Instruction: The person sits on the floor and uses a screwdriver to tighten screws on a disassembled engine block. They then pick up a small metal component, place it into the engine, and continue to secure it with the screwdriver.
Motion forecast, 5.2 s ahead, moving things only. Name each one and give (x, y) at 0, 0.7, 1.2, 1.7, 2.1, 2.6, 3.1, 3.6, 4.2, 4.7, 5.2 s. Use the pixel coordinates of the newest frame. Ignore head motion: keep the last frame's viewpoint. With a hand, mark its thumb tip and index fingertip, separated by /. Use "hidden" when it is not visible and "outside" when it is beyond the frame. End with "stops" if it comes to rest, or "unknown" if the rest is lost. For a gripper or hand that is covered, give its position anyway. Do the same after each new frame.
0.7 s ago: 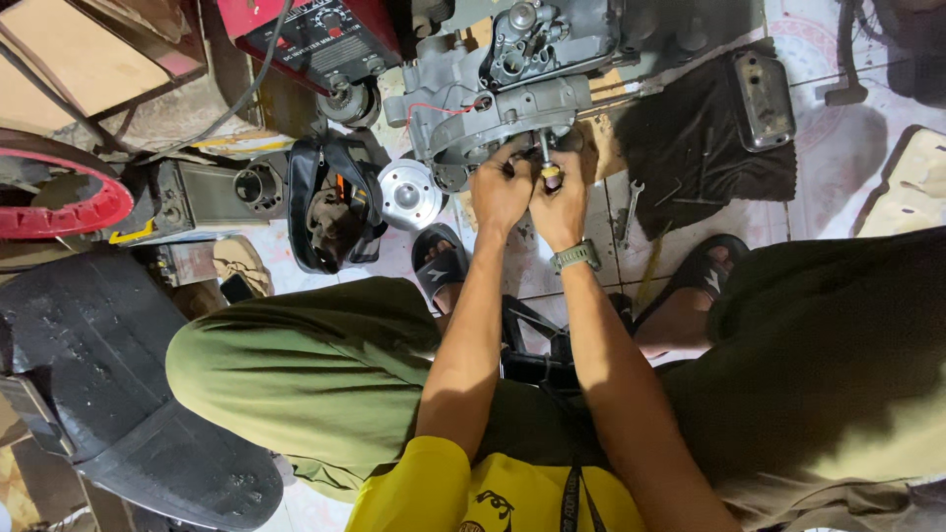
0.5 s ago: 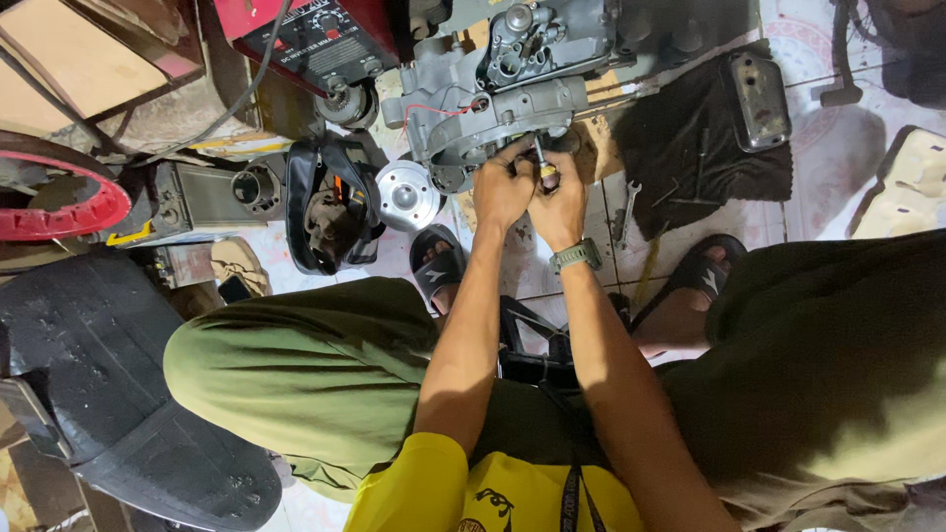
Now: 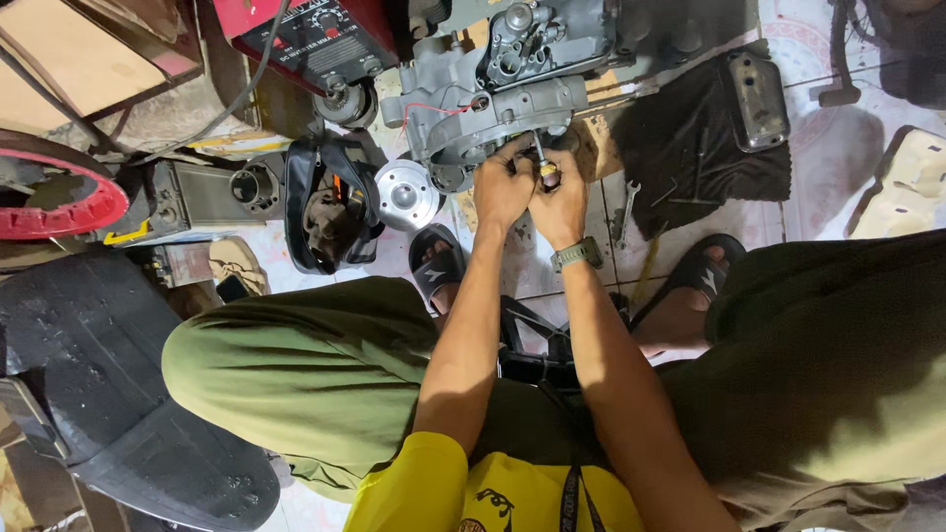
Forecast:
left hand: (522, 166)/(529, 137) (521, 164)/(527, 133) (522, 158)/(529, 131) (522, 159)/(529, 133) (523, 159)/(528, 134) (522, 157)/(529, 135) (522, 158)/(529, 132) (523, 156)/(529, 132) (526, 158)/(531, 136) (523, 146)/(520, 140) (480, 157)/(487, 155)
right hand: (526, 168)/(538, 158) (533, 174)/(540, 157) (540, 177)/(533, 153) (543, 178)/(538, 153) (542, 179)/(541, 153) (544, 178)/(543, 154) (544, 179)/(542, 155) (545, 176)/(542, 152) (544, 172)/(545, 155) (532, 168)/(547, 160) (532, 167)/(553, 161)

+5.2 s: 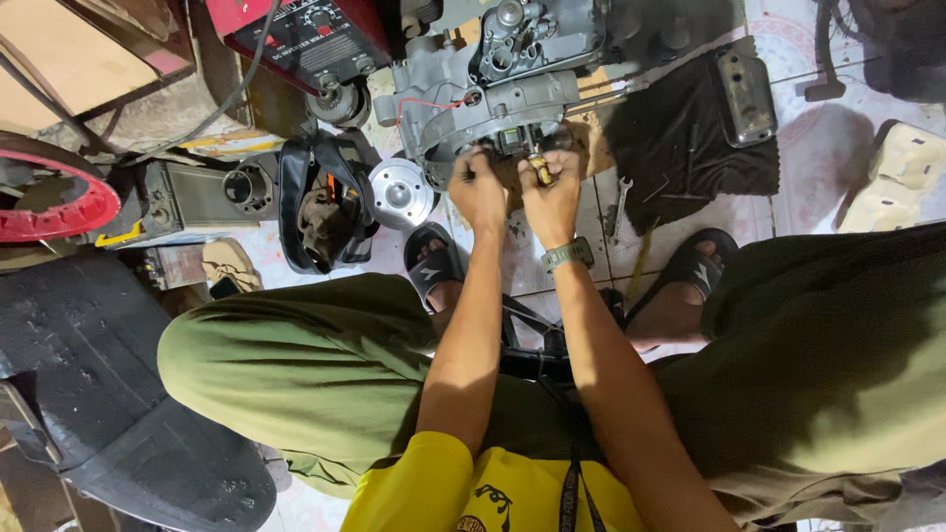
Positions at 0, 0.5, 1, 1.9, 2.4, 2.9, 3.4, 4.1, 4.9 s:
left hand: (474, 153)/(481, 151) (406, 116)/(411, 118) (436, 112)/(442, 115) (438, 115)/(445, 120) (437, 113)/(442, 118) (437, 110)/(442, 107) (437, 117)/(444, 110) (437, 129)/(444, 131) (433, 128)/(444, 126)
right hand: (525, 162)/(546, 157) (537, 157)/(533, 165) (524, 155)/(546, 158) (521, 160)/(548, 155) (526, 155)/(530, 160) (541, 152)/(523, 164) (526, 157)/(538, 140) (533, 152)/(517, 164) (525, 151)/(536, 153)

